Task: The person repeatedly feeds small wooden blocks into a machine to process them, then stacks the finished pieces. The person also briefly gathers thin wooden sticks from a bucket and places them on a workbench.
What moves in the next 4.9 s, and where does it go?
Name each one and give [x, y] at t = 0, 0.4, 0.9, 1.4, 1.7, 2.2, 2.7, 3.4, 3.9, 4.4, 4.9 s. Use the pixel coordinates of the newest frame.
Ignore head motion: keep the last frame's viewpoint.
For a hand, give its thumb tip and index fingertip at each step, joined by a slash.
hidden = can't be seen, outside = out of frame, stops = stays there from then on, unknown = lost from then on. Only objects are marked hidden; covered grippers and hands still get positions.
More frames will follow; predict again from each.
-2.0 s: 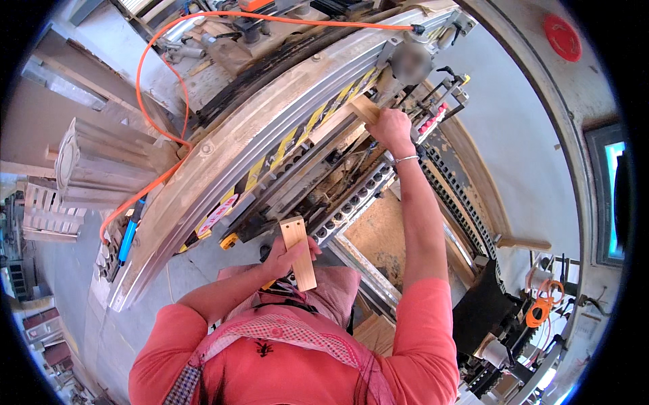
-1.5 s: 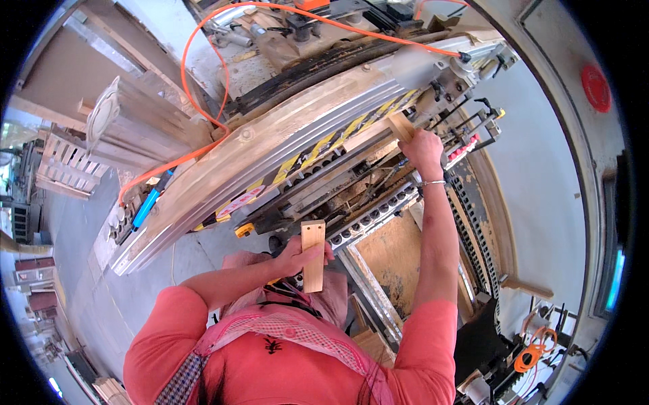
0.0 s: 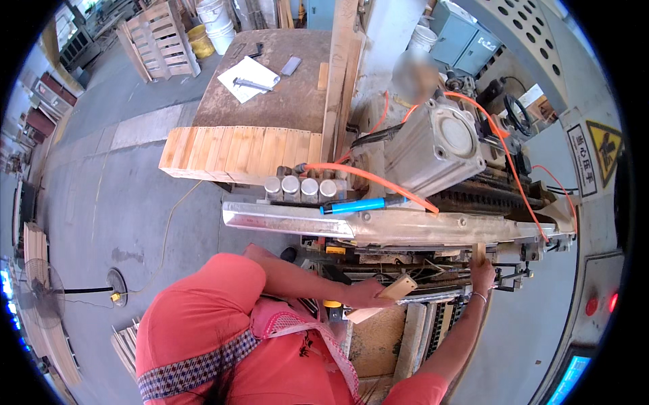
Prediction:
small drilled wooden block: [383, 298] [391, 305] [395, 308] [398, 309] [400, 309] [404, 311] [405, 311] [396, 307] [392, 306] [242, 255] [146, 149]
small wooden block: [479, 257] [479, 255] [478, 253] [477, 252] [478, 252] [483, 252] [481, 251] [483, 252] [481, 249] [482, 254] [479, 270]
left hand: [392, 305]/[379, 305] [389, 311]/[371, 304] [383, 307]/[377, 305] [382, 305]/[378, 304] [382, 304]/[379, 304] [381, 302]/[377, 304] [380, 301]/[377, 303] [382, 304]/[375, 303] [384, 304]/[379, 304] [264, 250]/[269, 243] [164, 149]/[167, 147]
right hand: [472, 261]/[483, 263] [471, 257]/[478, 262] [467, 258]/[477, 261] [466, 257]/[475, 263] [466, 257]/[476, 262] [471, 260]/[480, 263] [472, 257]/[478, 262] [475, 257]/[481, 260] [475, 255]/[482, 260] [475, 260]/[488, 259] [421, 305]/[434, 306]

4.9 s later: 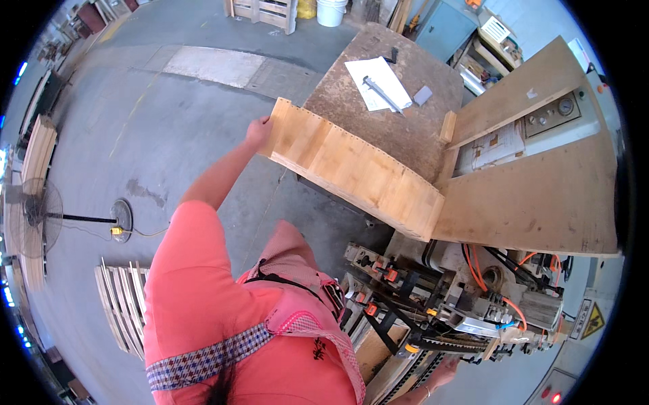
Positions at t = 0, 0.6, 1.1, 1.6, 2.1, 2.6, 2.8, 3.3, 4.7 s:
left hand: [272, 122]/[273, 119] [283, 123]/[283, 122] [284, 126]/[280, 114] [363, 232]/[373, 223] [371, 300]/[376, 297] [350, 303]/[364, 304] [350, 299]/[365, 298] [346, 283]/[360, 279] [208, 320]/[202, 313]
right hand: [448, 357]/[454, 360] [404, 376]/[406, 377] [365, 390]/[366, 394] [313, 387]/[313, 389] [318, 385]/[319, 383] [355, 362]/[352, 366] [359, 356]/[357, 360] [357, 346]/[357, 346] [314, 336]/[315, 334]

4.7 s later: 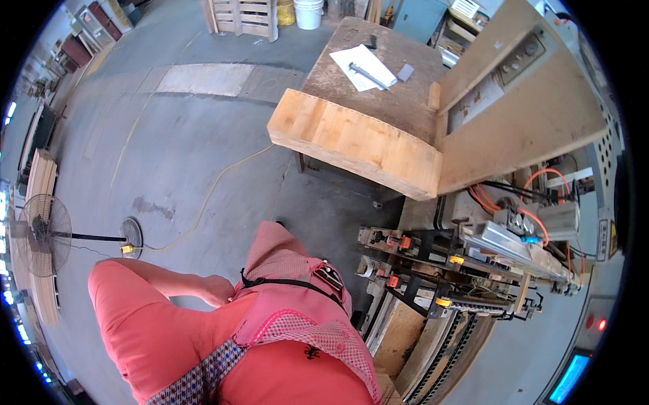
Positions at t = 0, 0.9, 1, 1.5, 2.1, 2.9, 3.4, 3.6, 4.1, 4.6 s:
left hand: [230, 305]/[224, 300] [184, 271]/[182, 273] [183, 263]/[183, 265] [160, 157]/[162, 162] [202, 46]/[202, 49] outside outside outside outside outside
right hand: [341, 309]/[342, 308] [244, 231]/[248, 233] [241, 208]/[245, 211] [244, 108]/[245, 114] [272, 48]/[274, 53] outside outside outside outside outside

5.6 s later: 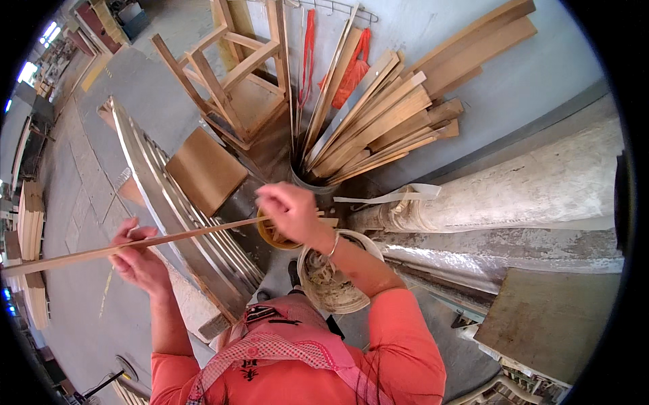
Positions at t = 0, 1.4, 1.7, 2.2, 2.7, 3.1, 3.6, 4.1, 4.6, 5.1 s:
thin wooden stick: [167, 239] [180, 176] [229, 128] [328, 120] [328, 120] [328, 120] [328, 120] [328, 120] [328, 120] hidden
long narrow wooden stick: hidden hidden hidden [383, 160] [383, 163] [379, 161] [370, 116] [286, 117] [185, 101] [79, 270]
long flat wooden stick: hidden hidden hidden [371, 167] [370, 169] [365, 168] [362, 129] [296, 134] [200, 96] [84, 251]
left hand: [119, 245]/[129, 236] [158, 168]/[170, 161] [243, 125]/[248, 123] [279, 156]/[267, 136] [275, 190]/[272, 169] [273, 200]/[272, 182] [282, 201]/[283, 184] [314, 173]/[318, 156] [223, 127]/[224, 120] [34, 275]/[36, 259]
right hand: [264, 201]/[263, 193] [353, 186]/[358, 185] [367, 185]/[373, 181] [380, 158]/[391, 157] [381, 158]/[390, 157] [375, 158]/[384, 157] [356, 125]/[367, 127] [303, 142]/[314, 133] [289, 168]/[308, 134] [216, 267]/[211, 243]

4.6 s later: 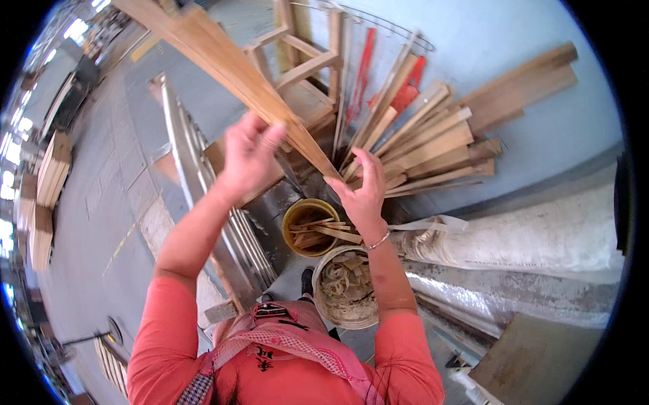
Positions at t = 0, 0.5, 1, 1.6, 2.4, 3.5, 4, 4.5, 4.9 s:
long narrow wooden stick: [248, 93] [108, 217] [109, 325] [127, 399] outside outside outside outside outside
long flat wooden stick: [262, 91] [113, 206] [112, 326] [105, 362] [106, 396] outside outside outside outside
left hand: [282, 126]/[284, 120] [52, 216]/[57, 202] [105, 343]/[105, 331] [121, 402]/[122, 401] outside outside outside outside outside
right hand: [332, 178]/[357, 150] [240, 255]/[241, 232] [132, 346]/[139, 341] [109, 355]/[110, 351] [106, 383]/[107, 381] outside outside outside outside

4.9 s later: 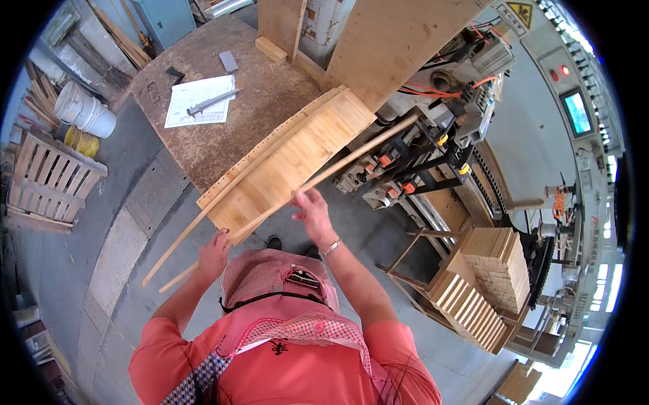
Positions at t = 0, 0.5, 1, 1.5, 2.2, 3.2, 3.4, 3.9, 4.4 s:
long flat wooden stick: [289, 197] [285, 179] [283, 180] [298, 170] [300, 165] [324, 144] stops
left hand: [231, 246]/[229, 236] [235, 234]/[231, 222] [235, 229]/[233, 217] [253, 218]/[251, 205] [258, 182]/[255, 167] [336, 97]/[335, 106] [335, 96]/[336, 105] [334, 93]/[337, 103] [337, 91]/[340, 102]
right hand: [297, 194]/[300, 189] [297, 167]/[298, 172] [295, 174]/[300, 183] [362, 129]/[366, 132] [371, 128]/[375, 132] [369, 131]/[356, 128] stops

